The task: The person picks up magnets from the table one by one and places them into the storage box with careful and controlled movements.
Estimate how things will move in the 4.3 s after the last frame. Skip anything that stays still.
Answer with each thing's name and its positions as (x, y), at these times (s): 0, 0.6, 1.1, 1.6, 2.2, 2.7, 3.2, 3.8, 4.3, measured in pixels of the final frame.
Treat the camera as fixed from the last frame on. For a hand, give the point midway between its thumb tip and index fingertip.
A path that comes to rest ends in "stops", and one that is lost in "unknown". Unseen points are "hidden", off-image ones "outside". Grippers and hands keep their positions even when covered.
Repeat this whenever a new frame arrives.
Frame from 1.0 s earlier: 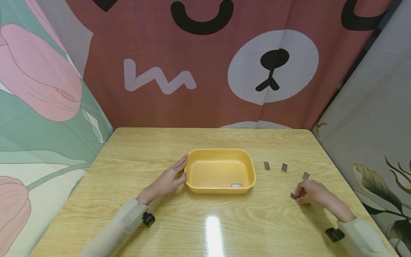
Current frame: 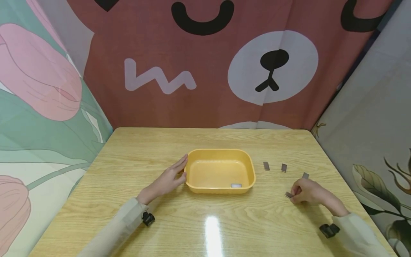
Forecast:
small gray rectangular magnet: (290, 195) (290, 196) (289, 196) (289, 196) (289, 195) (287, 193) (286, 194) (283, 191) (280, 189)
right hand: (294, 199) (295, 200) (295, 200) (295, 200) (295, 199) (292, 199) (291, 197) (287, 194) (286, 191)

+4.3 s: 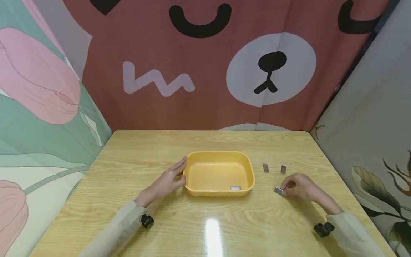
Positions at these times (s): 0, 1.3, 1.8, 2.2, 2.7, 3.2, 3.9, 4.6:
small gray rectangular magnet: (279, 191) (273, 188) (271, 183) (270, 181) (267, 177) (263, 175) (254, 176) (244, 177)
right hand: (285, 193) (278, 188) (276, 183) (275, 180) (271, 176) (267, 174) (258, 175) (248, 176)

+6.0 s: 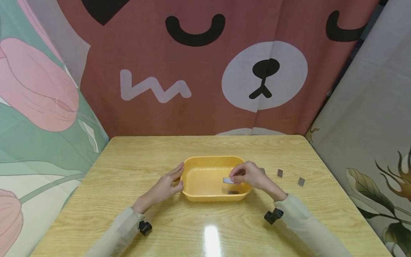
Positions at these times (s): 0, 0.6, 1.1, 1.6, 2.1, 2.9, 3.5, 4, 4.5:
small gray rectangular magnet: (229, 181) (223, 183) (221, 185) (215, 186) (211, 187) (207, 191) (202, 192) stops
right hand: (233, 180) (228, 181) (224, 184) (219, 185) (215, 185) (209, 188) (205, 189) stops

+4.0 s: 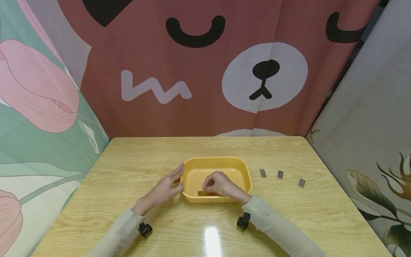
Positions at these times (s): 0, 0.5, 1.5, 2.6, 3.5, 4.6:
right hand: (206, 190) (205, 191) (205, 190) (205, 189) (207, 188) (213, 186)

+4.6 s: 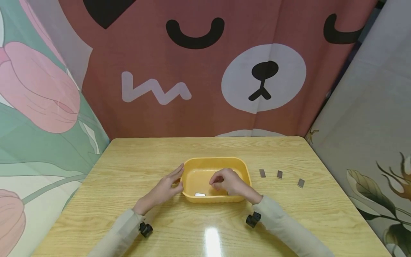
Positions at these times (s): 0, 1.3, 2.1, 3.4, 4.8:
right hand: (213, 186) (221, 181) (229, 179) (236, 176) (244, 171)

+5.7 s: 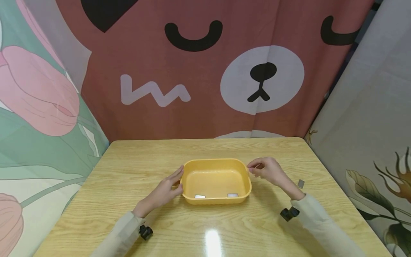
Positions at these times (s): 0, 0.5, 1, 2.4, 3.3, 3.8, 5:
right hand: (251, 169) (254, 167) (256, 167) (262, 171) (266, 177) stops

